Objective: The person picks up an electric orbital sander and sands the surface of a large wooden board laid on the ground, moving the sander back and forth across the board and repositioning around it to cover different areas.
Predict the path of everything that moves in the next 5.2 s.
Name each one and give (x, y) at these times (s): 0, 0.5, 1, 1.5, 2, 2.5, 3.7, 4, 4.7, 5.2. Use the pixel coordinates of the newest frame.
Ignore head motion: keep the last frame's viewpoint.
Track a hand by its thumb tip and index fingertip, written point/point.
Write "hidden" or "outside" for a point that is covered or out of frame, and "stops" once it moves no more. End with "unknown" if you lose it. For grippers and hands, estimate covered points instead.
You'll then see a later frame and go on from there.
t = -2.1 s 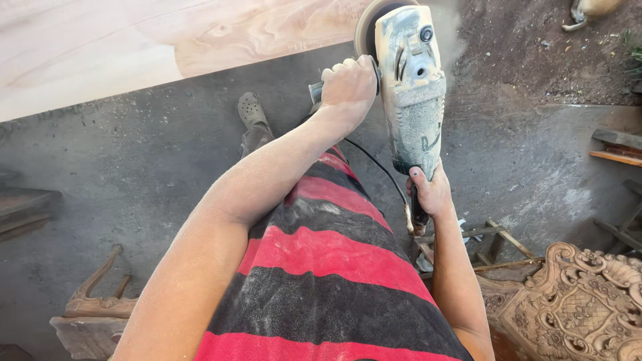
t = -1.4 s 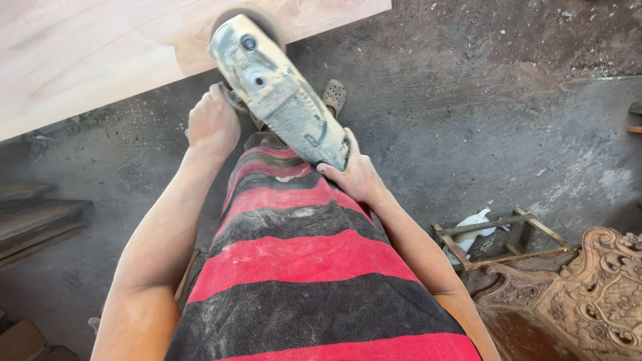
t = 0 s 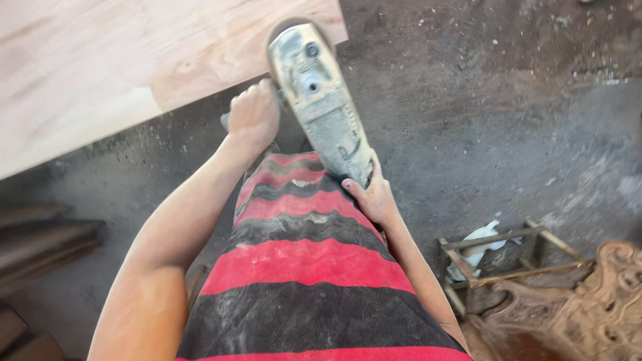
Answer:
dusty electric disc sander: (321, 106) (301, 97) (148, 132) (310, 59) (351, 56) (324, 58) (325, 80) (296, 66) (190, 61) outside
left hand: (273, 89)/(272, 90) (246, 94)/(246, 96) (132, 151)/(111, 144) (248, 59)/(247, 62) (288, 43)/(286, 44) (264, 49)/(261, 40) (274, 66)/(267, 61) (256, 63)/(236, 51) (149, 77)/(133, 61) (229, 12)/outside
right hand: (348, 180)/(376, 148) (336, 170)/(355, 143) (224, 178)/(247, 125) (351, 133)/(376, 96) (369, 139)/(392, 111) (352, 146)/(379, 120) (349, 161)/(379, 133) (332, 150)/(362, 115) (252, 128)/(279, 92) (334, 56)/(350, 37)

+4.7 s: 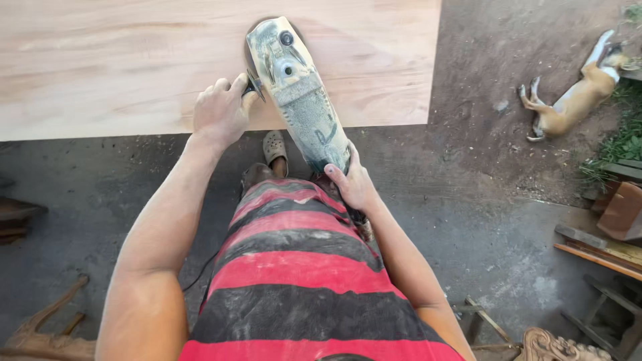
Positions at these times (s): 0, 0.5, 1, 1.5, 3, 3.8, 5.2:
dusty electric disc sander: (298, 95) (385, 73) (340, 58) (319, 55) (404, 75) (400, 108) (332, 96)
left hand: (257, 96)/(246, 77) (347, 73)/(335, 55) (287, 42)/(284, 48) (261, 51)/(258, 62) (360, 45)/(354, 50) (354, 79)/(351, 80) (299, 94)/(282, 82)
right hand: (331, 166)/(353, 143) (408, 131)/(416, 120) (373, 121)/(378, 118) (362, 119)/(377, 97) (411, 153)/(423, 136) (409, 177)/(417, 162) (361, 169)/(384, 142)

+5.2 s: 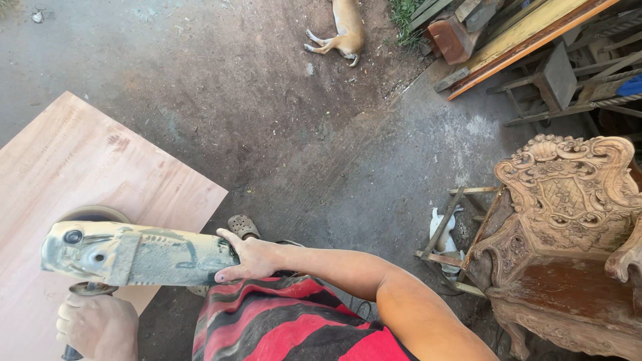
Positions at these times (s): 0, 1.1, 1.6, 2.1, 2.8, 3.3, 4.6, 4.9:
dusty electric disc sander: (132, 255) (62, 231) (136, 172) (45, 249) (167, 167) (156, 165) (188, 217) (220, 203)
right hand: (220, 277)/(224, 225) (146, 257)/(171, 200) (194, 216)/(218, 179) (138, 273)/(163, 218) (228, 211)/(240, 185) (228, 213)/(239, 177) (258, 261)/(268, 223) (270, 249)/(280, 219)

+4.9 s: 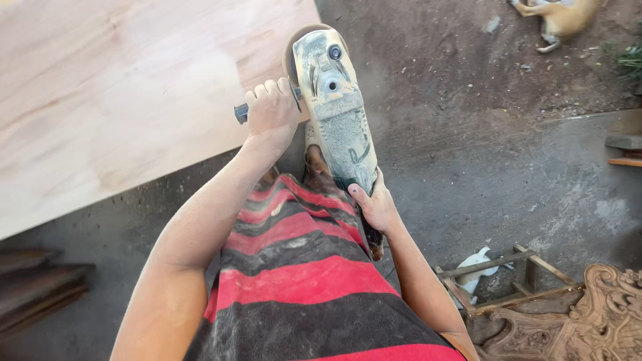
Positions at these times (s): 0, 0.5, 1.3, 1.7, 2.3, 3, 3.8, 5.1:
dusty electric disc sander: (336, 110) (321, 107) (246, 130) (312, 101) (222, 129) (324, 110) (213, 123) (239, 98)
left hand: (284, 90)/(281, 87) (272, 94)/(267, 91) (206, 147)/(201, 146) (261, 110)/(259, 111) (184, 154)/(182, 155) (276, 116)/(274, 117) (181, 149)/(179, 150) (202, 118)/(200, 117)
right hand: (349, 185)/(372, 163) (349, 184)/(369, 157) (310, 180)/(323, 132) (355, 163)/(365, 141) (289, 175)/(299, 130) (365, 172)/(372, 156) (280, 166)/(284, 125) (297, 154)/(311, 126)

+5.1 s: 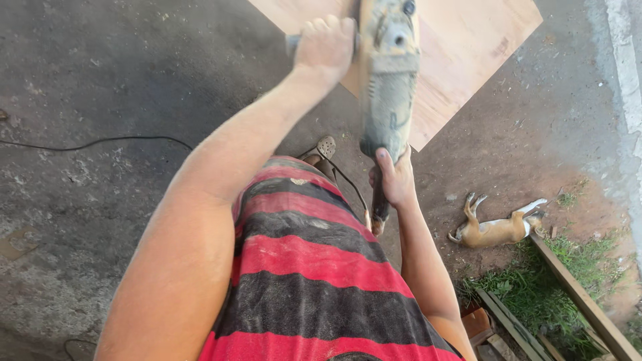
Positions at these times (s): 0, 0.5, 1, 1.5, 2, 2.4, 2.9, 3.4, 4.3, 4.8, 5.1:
dusty electric disc sander: (389, 68) (383, 57) (442, 127) (409, 114) (361, 89) (399, 125) (420, 151) (303, 70) (353, 87) (340, 119) (385, 106)
left hand: (343, 36)/(339, 32) (331, 24)/(327, 16) (404, 95)/(400, 89) (370, 81)/(367, 78) (307, 67)/(301, 61) (354, 102)/(349, 99) (387, 115)/(383, 110) (260, 44)/(257, 30) (322, 49)/(319, 41) (312, 80)/(309, 72) (352, 63)/(350, 55)
right hand: (380, 149)/(394, 142) (382, 138)/(407, 128) (427, 192)/(431, 187) (396, 183)/(408, 174) (375, 163)/(404, 147) (401, 193)/(414, 180) (399, 210)/(402, 206) (313, 164)/(347, 147) (338, 169)/(365, 158) (329, 192)/(354, 179) (359, 183)/(369, 176)

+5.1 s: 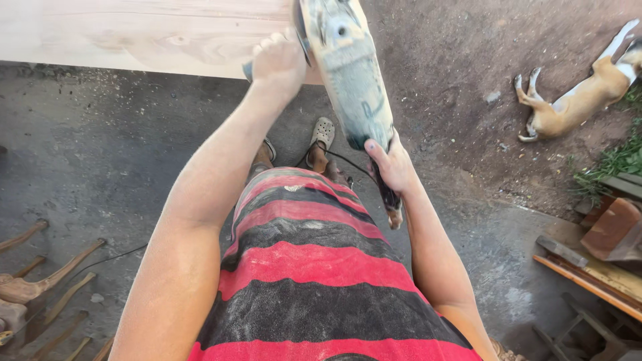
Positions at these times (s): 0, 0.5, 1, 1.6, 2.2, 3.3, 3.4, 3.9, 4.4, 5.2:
dusty electric disc sander: (348, 60) (276, 109) (370, 128) (305, 127) (299, 117) (327, 128) (308, 128) (353, 122) (316, 91) (319, 69)
left hand: (294, 45)/(289, 39) (231, 105)/(225, 100) (320, 110)/(316, 112) (264, 115)/(259, 114) (248, 114)/(246, 115) (279, 117)/(276, 115) (264, 120)/(261, 116) (302, 103)/(299, 103) (262, 88)/(256, 86) (266, 67)/(262, 69)
right hand: (367, 146)/(381, 133) (323, 176)/(345, 147) (383, 197)/(392, 186) (340, 197)/(362, 172) (337, 185)/(358, 161) (352, 198)/(374, 175) (343, 200)/(366, 172) (366, 193)/(381, 173) (349, 162)/(374, 135) (357, 143)/(381, 114)

